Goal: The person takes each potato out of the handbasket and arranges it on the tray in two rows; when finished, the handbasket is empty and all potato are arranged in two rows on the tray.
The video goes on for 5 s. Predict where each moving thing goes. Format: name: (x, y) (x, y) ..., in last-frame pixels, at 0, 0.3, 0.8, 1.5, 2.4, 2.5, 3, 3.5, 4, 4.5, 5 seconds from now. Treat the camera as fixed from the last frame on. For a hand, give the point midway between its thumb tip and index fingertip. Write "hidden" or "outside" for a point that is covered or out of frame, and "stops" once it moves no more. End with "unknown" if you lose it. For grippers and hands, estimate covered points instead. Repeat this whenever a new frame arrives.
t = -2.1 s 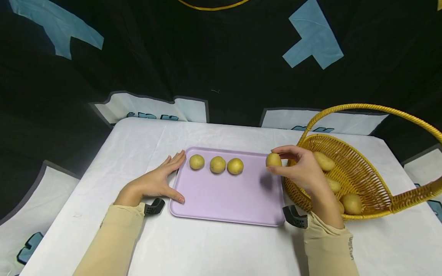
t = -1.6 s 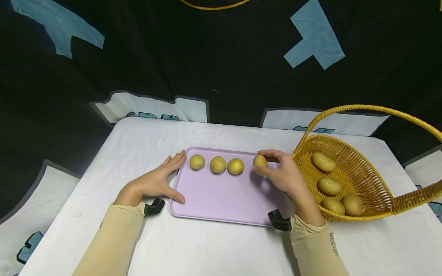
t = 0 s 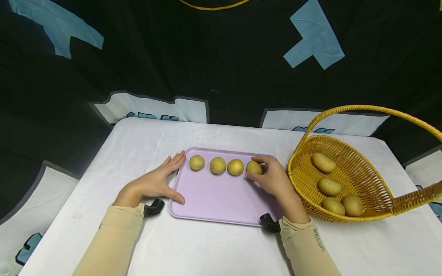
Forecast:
dented yellow potato: (329, 186) (329, 186) (329, 186) (329, 186) (329, 186) (329, 186) (329, 186) (326, 185) (325, 183) (320, 166) (290, 165)
right hand: (244, 166) (244, 167) (244, 167) (258, 161) (299, 164) (303, 166) (313, 176) (313, 185) (314, 183) (306, 166) (278, 164)

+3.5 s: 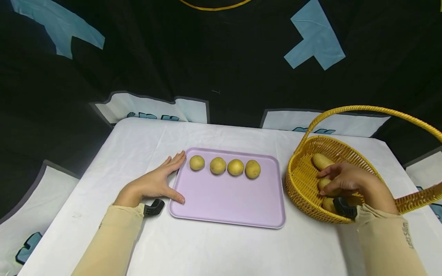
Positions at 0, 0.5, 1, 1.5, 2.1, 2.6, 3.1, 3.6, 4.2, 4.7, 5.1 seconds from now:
dented yellow potato: (327, 186) (325, 184) (320, 167) (291, 165) (253, 175) (229, 185) (206, 187) (198, 185) stops
right hand: (313, 185) (314, 184) (306, 167) (279, 165) (242, 176) (220, 187) (197, 188) (190, 185) stops

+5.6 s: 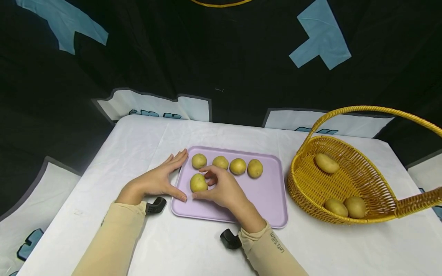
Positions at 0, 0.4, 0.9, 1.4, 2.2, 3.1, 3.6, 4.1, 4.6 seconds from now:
round yellow potato: (336, 208) (336, 208) (336, 208) (336, 208) (336, 208) (334, 205) (333, 204) (325, 199) (323, 197)
right hand: (191, 183) (194, 181) (205, 173) (236, 173) (301, 176) (321, 195) (319, 199) (314, 198) (312, 196)

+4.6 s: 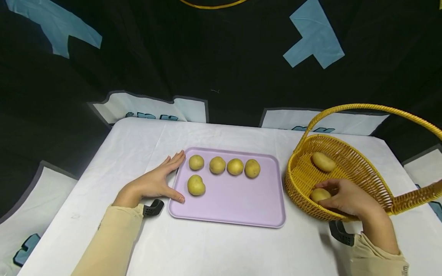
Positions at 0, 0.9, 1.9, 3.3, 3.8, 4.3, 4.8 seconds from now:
round yellow potato: (320, 195) (317, 178) (263, 182) (219, 189) stops
right hand: (309, 195) (304, 175) (252, 182) (208, 191) (207, 191) (208, 191) (213, 186)

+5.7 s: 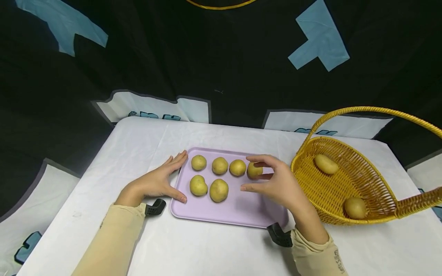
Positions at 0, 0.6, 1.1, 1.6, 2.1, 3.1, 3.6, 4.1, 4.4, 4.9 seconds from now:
oblong yellow potato: (326, 164) (326, 164) (326, 164) (326, 164) (322, 161) (315, 162) (316, 161) (320, 159) (318, 157) (306, 162)
right hand: (239, 173) (294, 162) (307, 156) (308, 161) (307, 161) (303, 163) (304, 161) (306, 157) (307, 156) (294, 163)

